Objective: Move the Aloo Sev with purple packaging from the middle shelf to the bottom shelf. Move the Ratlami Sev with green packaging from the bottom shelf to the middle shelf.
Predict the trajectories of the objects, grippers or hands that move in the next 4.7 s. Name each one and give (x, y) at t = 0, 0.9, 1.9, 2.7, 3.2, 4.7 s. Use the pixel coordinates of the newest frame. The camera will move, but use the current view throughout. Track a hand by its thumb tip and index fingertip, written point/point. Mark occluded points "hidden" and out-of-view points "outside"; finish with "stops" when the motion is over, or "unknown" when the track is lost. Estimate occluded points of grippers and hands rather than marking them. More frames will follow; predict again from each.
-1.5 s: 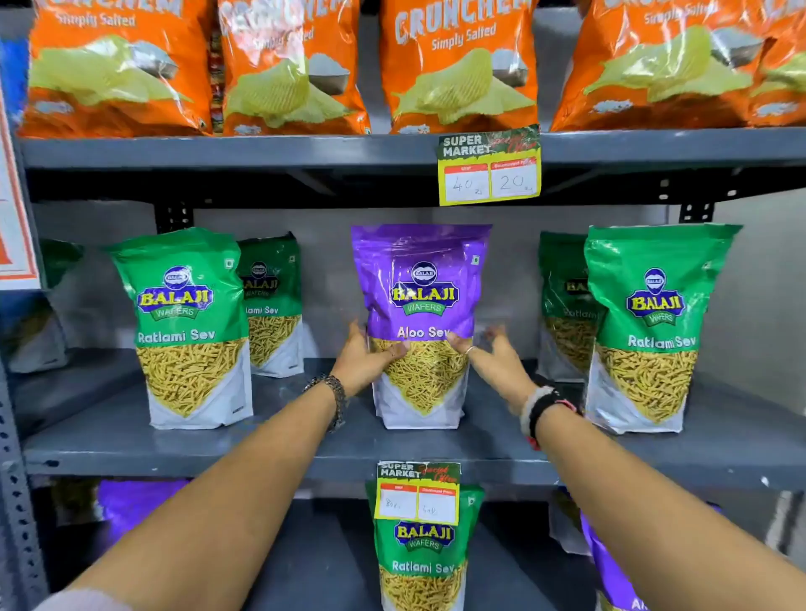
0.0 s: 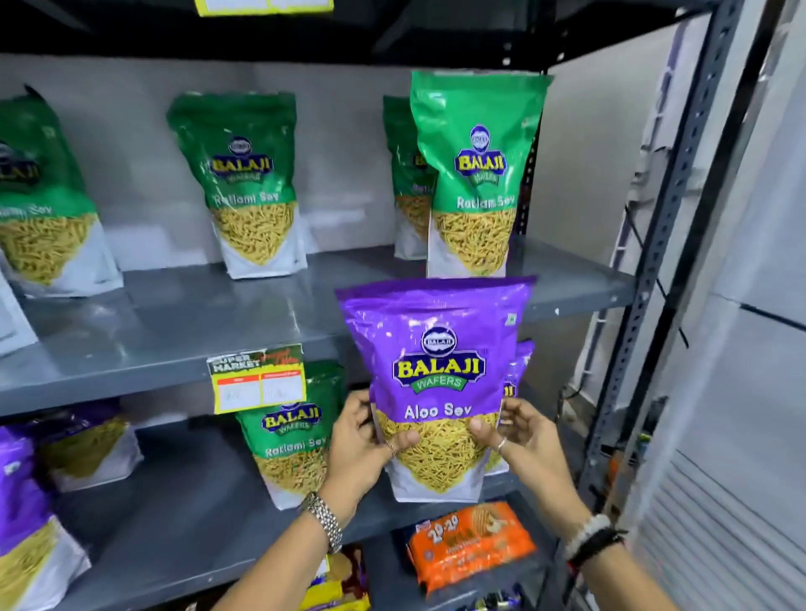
purple Balaji Aloo Sev packet: (437, 388) (384, 419) stops
green Balaji Ratlami Sev packet: (292, 436) (292, 436) (284, 438) (112, 549) outside (245, 195)
left hand: (425, 442)/(386, 401) (377, 460)/(356, 430) (287, 475)/(280, 456) outside/(122, 569) (39, 429)/outside (190, 310)/(177, 299)
right hand: (469, 427)/(482, 407) (405, 448)/(423, 433) (318, 471)/(335, 441) (206, 574)/(221, 545) (131, 395)/(164, 360) (351, 282)/(349, 267)

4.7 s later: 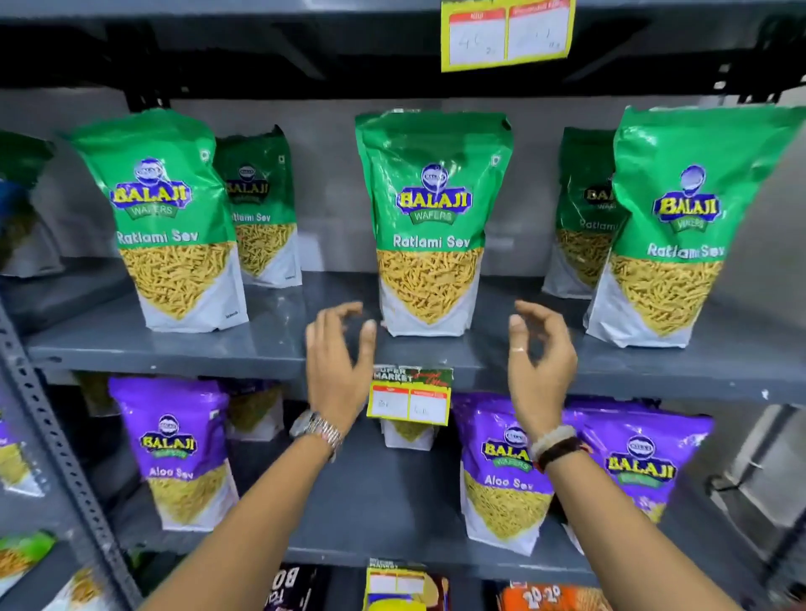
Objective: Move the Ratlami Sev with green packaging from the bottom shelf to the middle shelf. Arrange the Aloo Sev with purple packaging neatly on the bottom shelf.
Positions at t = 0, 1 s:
left hand: (369, 321)/(359, 309) (483, 489)/(471, 488)
right hand: (516, 319)/(516, 304) (514, 490)/(533, 489)

